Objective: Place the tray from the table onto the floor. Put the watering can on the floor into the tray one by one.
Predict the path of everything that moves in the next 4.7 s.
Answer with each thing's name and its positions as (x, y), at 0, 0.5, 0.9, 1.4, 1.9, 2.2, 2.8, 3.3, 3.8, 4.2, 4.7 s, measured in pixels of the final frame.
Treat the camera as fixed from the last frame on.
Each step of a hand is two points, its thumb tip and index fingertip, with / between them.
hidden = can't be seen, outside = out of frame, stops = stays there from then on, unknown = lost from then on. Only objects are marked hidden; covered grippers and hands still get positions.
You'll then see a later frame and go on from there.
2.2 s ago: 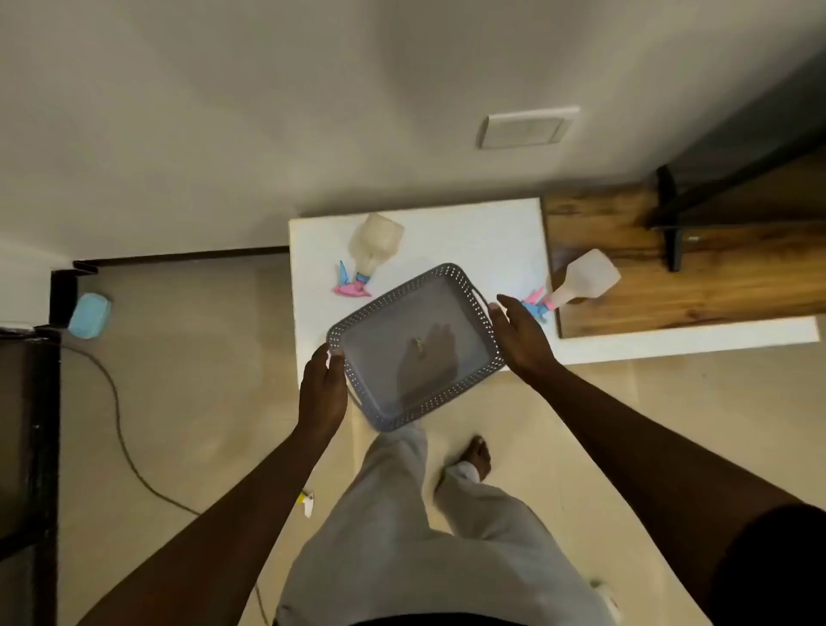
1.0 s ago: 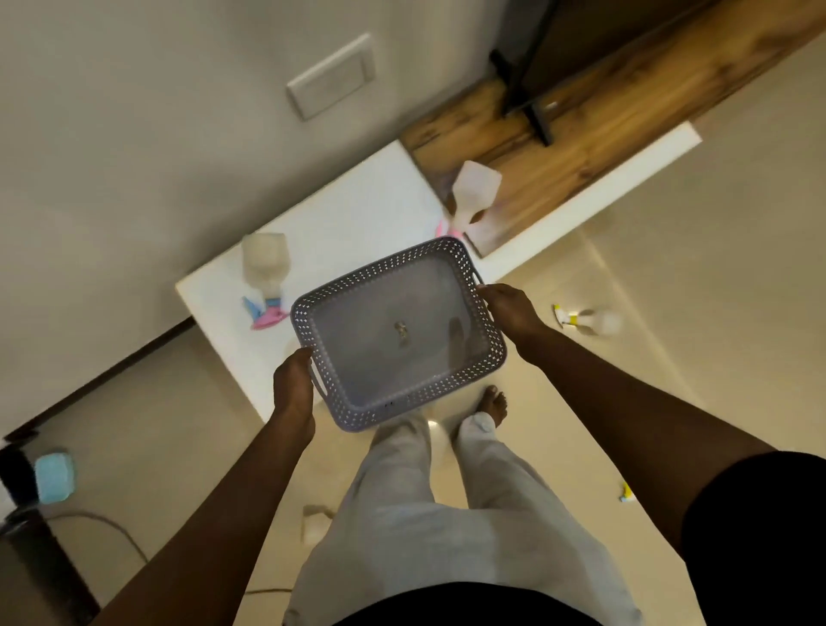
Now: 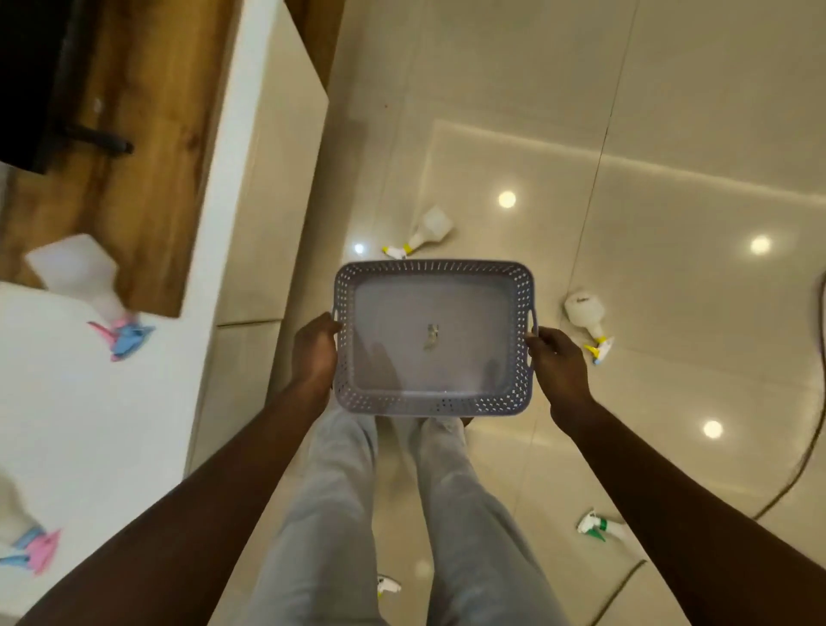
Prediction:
gray perforated plastic tray: (434, 338) (458, 319) (459, 327) stops
spray bottle with yellow nozzle: (426, 231) (426, 231) (426, 231) (426, 231) (426, 231) (426, 230) (426, 290) (420, 304) stops
left hand: (336, 327)/(343, 334) (396, 305)/(400, 311) (404, 309)/(409, 314) (400, 307)/(408, 314) (384, 258)/(386, 262) (388, 254)/(389, 254) (414, 281)/(410, 268) (422, 300)/(418, 290) (424, 309)/(412, 281) (504, 296)/(509, 271) (587, 315)/(585, 295)
right hand: (530, 337)/(524, 335) (519, 326)/(517, 325) (513, 336)/(514, 334) (507, 338)/(511, 340) (451, 250)/(469, 232) (427, 226)/(443, 211) (446, 285)/(441, 287) (427, 294)/(421, 300) (442, 304)/(439, 307) (540, 337)/(536, 333) (618, 364)/(615, 363)

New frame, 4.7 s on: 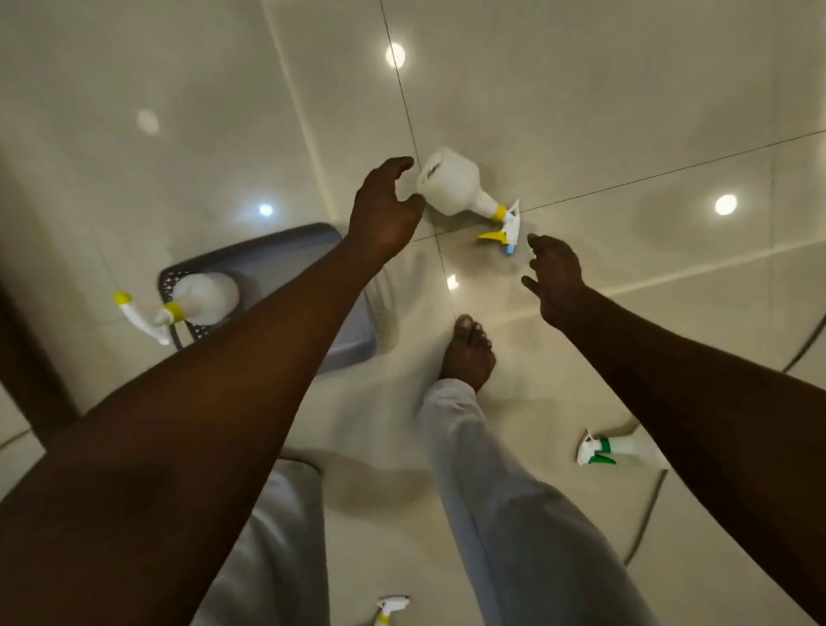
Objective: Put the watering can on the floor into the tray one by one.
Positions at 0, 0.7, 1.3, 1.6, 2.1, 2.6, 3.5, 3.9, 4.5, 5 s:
spray bottle with blue nozzle and yellow trigger: (461, 188) (436, 222) (279, 380) (242, 367) (225, 351) stops
spray bottle with green trigger: (635, 448) (635, 448) (635, 448) (635, 448) (635, 448) (635, 448) (635, 448) (641, 432) (623, 419) (476, 384)
left hand: (423, 199)/(410, 160) (420, 193)/(402, 191) (244, 366)/(267, 373) (210, 372)/(225, 382) (177, 372)/(198, 370) (110, 432)/(136, 429) (573, 530)/(573, 521) (600, 480)/(588, 472) (594, 469)/(591, 466) (451, 481)/(451, 470)
right hand: (527, 244)/(523, 244) (504, 248)/(499, 245) (261, 408)/(275, 375) (209, 398)/(242, 372) (181, 378)/(210, 370) (201, 391)/(204, 400) (648, 538)/(644, 520) (679, 482)/(700, 475) (650, 456)/(671, 448) (492, 419)/(516, 396)

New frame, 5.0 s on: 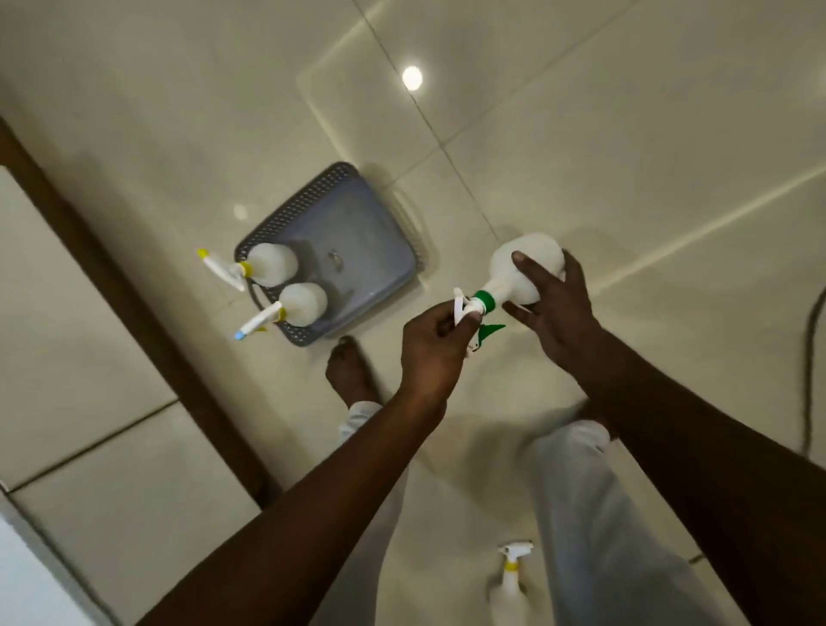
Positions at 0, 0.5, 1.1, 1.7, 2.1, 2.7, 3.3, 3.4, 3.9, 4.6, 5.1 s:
spray bottle with green trigger: (519, 271) (336, 247) (334, 232) (303, 234) stops
spray bottle with blue head and pink trigger: hidden hidden hidden hidden outside outside outside outside outside outside (274, 307)
left hand: (479, 312)/(477, 303) (280, 263)/(274, 249) (265, 241)/(269, 236) (216, 244)/(223, 240) (154, 329)/(165, 315) outside outside outside outside outside (205, 348)/(194, 346)
right hand: (514, 258)/(548, 246) (295, 223)/(312, 230) (286, 216)/(300, 224) (268, 232)/(289, 241) (197, 294)/(216, 276) outside outside outside outside outside (241, 289)/(275, 284)

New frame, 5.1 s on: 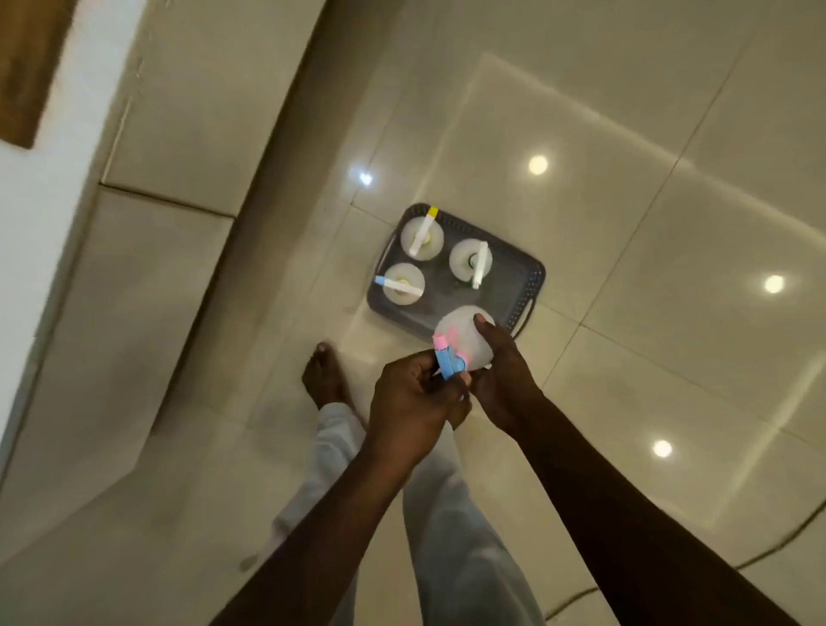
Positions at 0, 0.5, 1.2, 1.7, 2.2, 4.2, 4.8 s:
spray bottle with blue head and pink trigger: (462, 341) (447, 318) (447, 305) stops
spray bottle with white nozzle and yellow collar: (283, 567) (283, 567) (283, 567) (283, 567) (283, 567) (280, 554) outside
left hand: (469, 377)/(462, 365) (462, 328)/(452, 326) (462, 312)/(446, 303) (356, 419)/(345, 390) outside (240, 617)/(252, 601) outside
right hand: (475, 321)/(473, 323) (459, 304)/(452, 312) (460, 300)/(453, 307) (422, 386)/(416, 375) outside (245, 615)/(230, 598) outside

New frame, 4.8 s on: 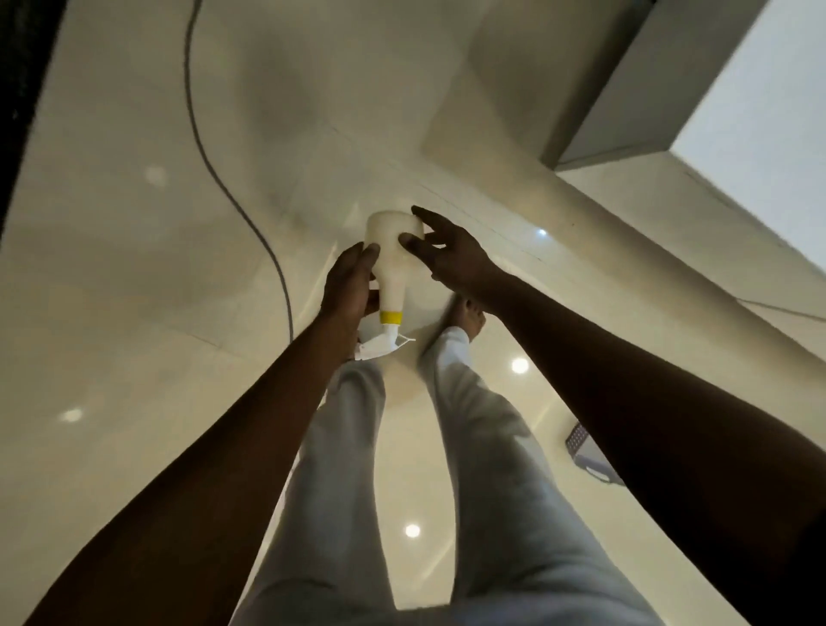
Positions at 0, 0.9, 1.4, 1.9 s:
spray bottle with white nozzle and yellow collar: (394, 261) (752, 491) outside outside
left hand: (377, 252)/(374, 249) outside/(781, 440) outside outside
right hand: (400, 231)/(411, 205) outside/(760, 464) outside outside

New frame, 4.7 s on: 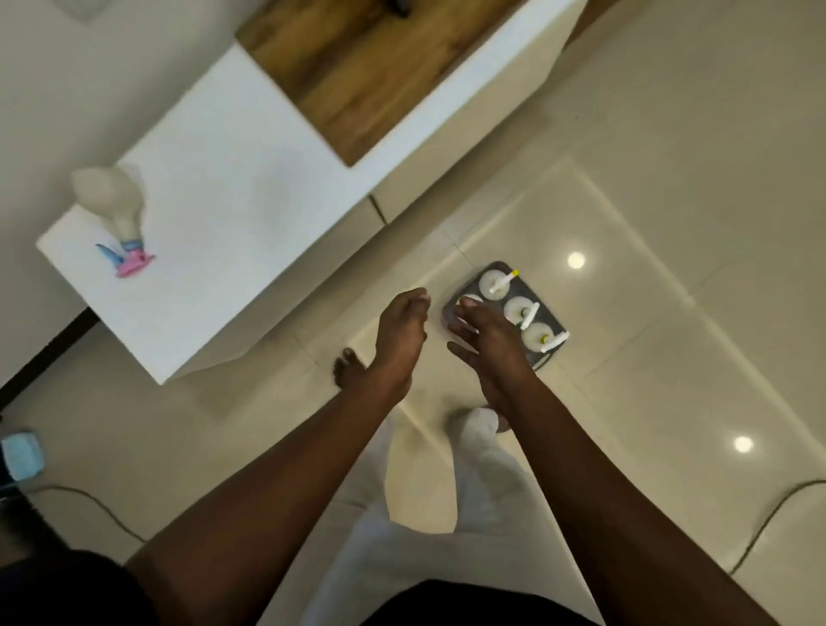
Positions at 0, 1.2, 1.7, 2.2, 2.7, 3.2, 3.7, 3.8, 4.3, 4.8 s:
spray bottle with pink head and blue trigger: (114, 208) (114, 208) (114, 208) (113, 218) (91, 179) (229, 148) (531, 365) (547, 392) (534, 399) (513, 367)
left hand: (426, 299)/(433, 293) (37, 241)/(29, 227) (85, 216)/(126, 224) (95, 217)/(109, 212) (50, 188)/(65, 189) (174, 156)/(188, 131) (526, 405)/(554, 365) (534, 415)/(567, 385) (534, 405)/(531, 394) (511, 369)/(505, 365)
right hand: (464, 307)/(457, 302) (90, 186)/(86, 163) (69, 205)/(50, 191) (87, 210)/(70, 189) (39, 183)/(47, 136) (198, 162)/(231, 109) (536, 410)/(580, 354) (553, 435)/(591, 387) (542, 416)/(541, 413) (504, 377)/(527, 369)

